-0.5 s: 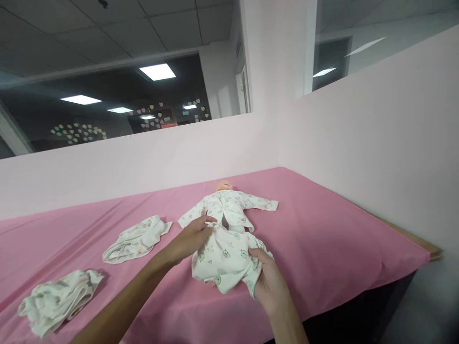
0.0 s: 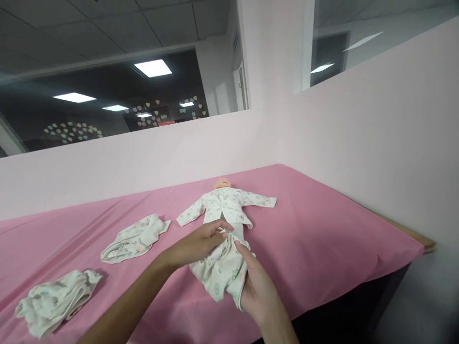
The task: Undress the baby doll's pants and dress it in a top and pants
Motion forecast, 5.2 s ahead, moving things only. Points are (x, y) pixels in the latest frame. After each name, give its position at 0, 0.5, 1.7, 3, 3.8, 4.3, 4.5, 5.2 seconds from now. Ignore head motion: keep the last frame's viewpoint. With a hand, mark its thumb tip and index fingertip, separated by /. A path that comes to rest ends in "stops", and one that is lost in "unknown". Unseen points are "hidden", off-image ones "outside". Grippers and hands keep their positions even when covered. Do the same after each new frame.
white baby pants with green print: (223, 266) (228, 267) (210, 282) (238, 254) (235, 256) (232, 252) (232, 253) (230, 246)
left hand: (228, 230)/(233, 226) (226, 247)/(224, 251) (231, 247)/(245, 251) (251, 270)/(256, 244) (235, 240)/(239, 239) (215, 257)/(217, 235) (208, 256)/(209, 236) (200, 237)/(203, 237)
right hand: (236, 240)/(226, 233) (233, 240)/(227, 232) (220, 256)/(221, 263) (256, 235)/(241, 235) (246, 245)/(246, 244) (262, 238)/(259, 239) (252, 224)/(249, 226) (244, 229)/(246, 228)

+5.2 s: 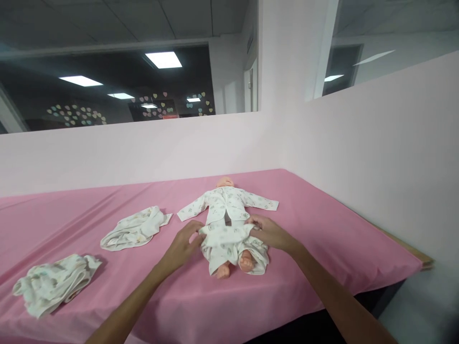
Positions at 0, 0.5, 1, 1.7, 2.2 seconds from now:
left hand: (205, 232)/(207, 233) (212, 212)/(214, 215) (210, 216)/(211, 208) (207, 206)/(207, 209) (211, 220)/(204, 228)
right hand: (249, 229)/(251, 228) (248, 205)/(248, 209) (245, 217)/(240, 208) (244, 201)/(245, 205) (243, 233)/(247, 232)

